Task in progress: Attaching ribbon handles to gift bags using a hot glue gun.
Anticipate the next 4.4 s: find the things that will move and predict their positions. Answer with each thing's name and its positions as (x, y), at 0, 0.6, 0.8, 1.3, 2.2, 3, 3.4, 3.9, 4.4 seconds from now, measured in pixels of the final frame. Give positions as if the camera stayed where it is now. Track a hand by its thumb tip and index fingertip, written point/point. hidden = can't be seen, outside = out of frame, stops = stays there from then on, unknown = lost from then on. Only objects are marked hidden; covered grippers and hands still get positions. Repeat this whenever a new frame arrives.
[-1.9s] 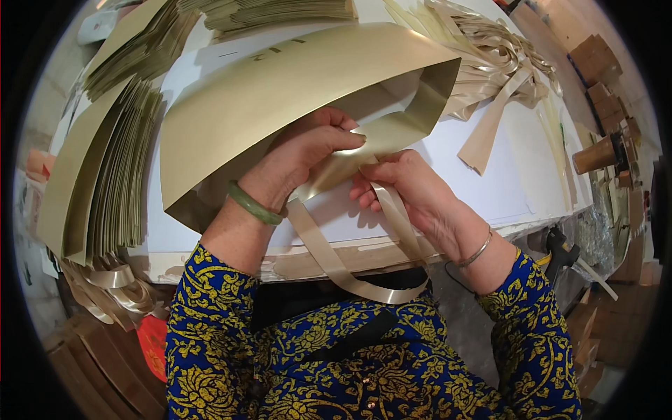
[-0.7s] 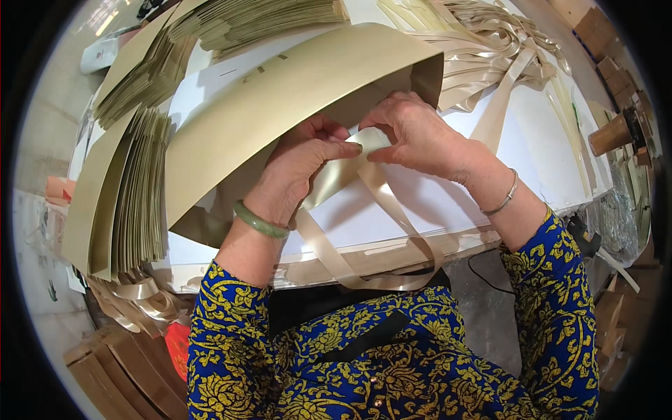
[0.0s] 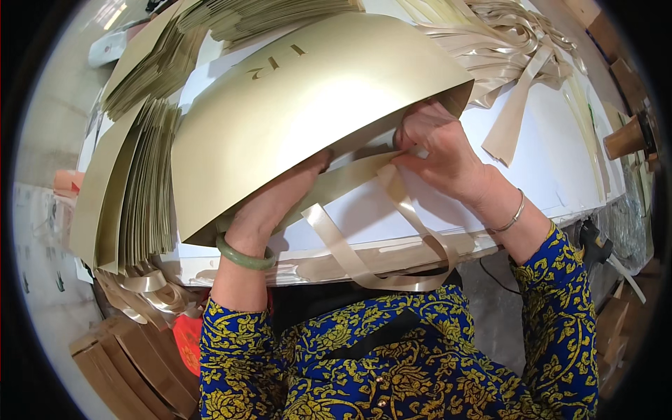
gold paper gift bag: (315, 110) (310, 111) (308, 112) (308, 118) (307, 121) (307, 121) (306, 122) (307, 129) (308, 132)
champagne satin ribbon handle: (399, 282) (407, 288) (409, 288) (414, 294) (414, 293) (410, 290) stops
left hand: (321, 161)/(311, 137) (353, 203)/(330, 159) (354, 203)/(330, 159) (355, 204)/(331, 160) (353, 205)/(330, 162) (354, 204)/(331, 161) (351, 205)/(331, 162) (313, 253)/(307, 211) (317, 261)/(321, 223)
right hand: (401, 159)/(409, 151) (438, 150)/(429, 147) (447, 149)/(440, 145) (423, 191)/(411, 184) (398, 171)/(398, 166) (406, 182)/(399, 175) (430, 210)/(425, 198) (429, 215)/(410, 187) (435, 210)/(399, 177)

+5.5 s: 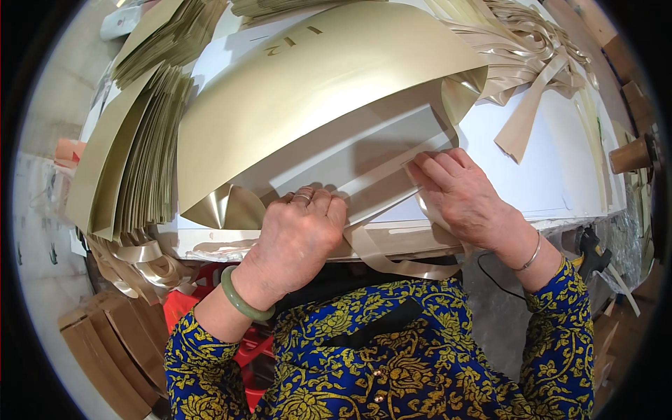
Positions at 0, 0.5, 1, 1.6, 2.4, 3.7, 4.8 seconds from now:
gold paper gift bag: (328, 105) (331, 104) (333, 100) (347, 100) (333, 103) (324, 112) (309, 108)
champagne satin ribbon handle: (415, 270) (415, 270) (419, 273) (426, 277) (424, 279) (423, 279) (408, 275)
black and yellow hot glue gun: (593, 253) (593, 253) (593, 253) (593, 257) (610, 264) (495, 207) (504, 216)
left hand: (325, 221)/(329, 206) (329, 209)/(339, 199) (384, 177)/(403, 151) (387, 186)/(405, 157) (399, 159)/(401, 155) (402, 151)/(402, 160) (297, 209)/(307, 179)
right hand: (436, 198)/(413, 164) (434, 196)/(417, 168) (433, 197)/(417, 171) (586, 275)/(591, 262) (586, 287)/(597, 276) (490, 277)/(489, 223) (494, 290)/(493, 235)

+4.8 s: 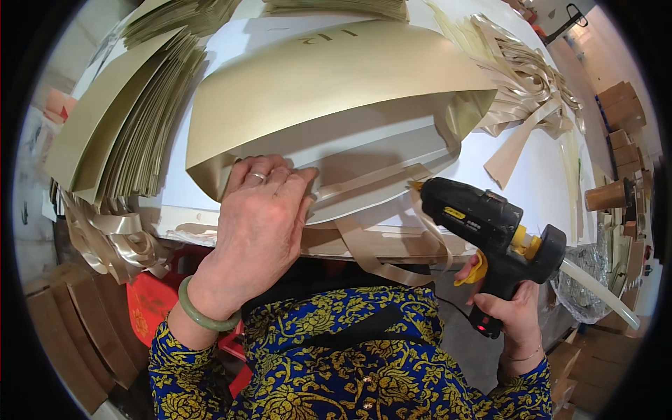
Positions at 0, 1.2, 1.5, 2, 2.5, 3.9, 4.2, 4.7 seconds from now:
gold paper gift bag: (331, 105) (335, 116) stops
champagne satin ribbon handle: (401, 276) (386, 277) (386, 277) (391, 276) stops
black and yellow hot glue gun: (491, 231) (411, 234) (420, 237) (423, 238) (424, 238) (425, 239) stops
left hand: (299, 201)/(315, 172) (324, 198)/(331, 193) (326, 198)/(328, 194) (328, 202)/(327, 201) (317, 213)/(324, 207) (302, 189)/(304, 177) (308, 184)/(310, 180) (323, 224)/(329, 217)
right hand: (476, 298)/(477, 248) (426, 295)/(417, 257) (435, 300)/(425, 261) (439, 303)/(427, 259) (437, 303)/(426, 257) (436, 303)/(425, 261) (437, 305)/(424, 261) (437, 308)/(429, 257)

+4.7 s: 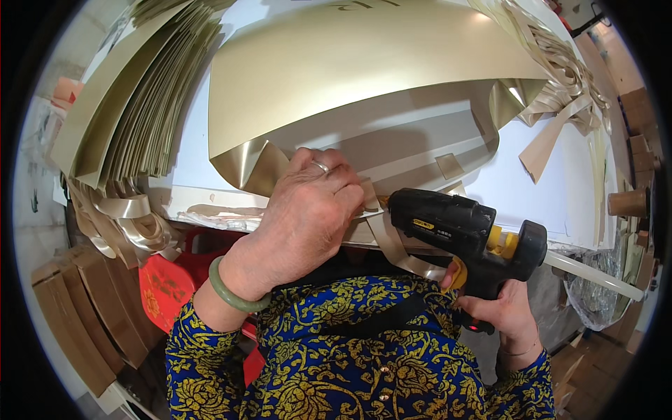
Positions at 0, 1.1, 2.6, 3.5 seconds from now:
champagne satin ribbon handle: (422, 269) (418, 271) (422, 275) (415, 281)
black and yellow hot glue gun: (468, 237) (467, 235) (499, 177) (449, 200)
left hand: (349, 208)/(356, 202) (345, 228)/(358, 209) (341, 237)/(356, 212) (340, 236)/(359, 213)
right hand: (462, 305)/(459, 249) (460, 302)/(457, 251) (484, 245)/(488, 207) (449, 287)/(440, 222)

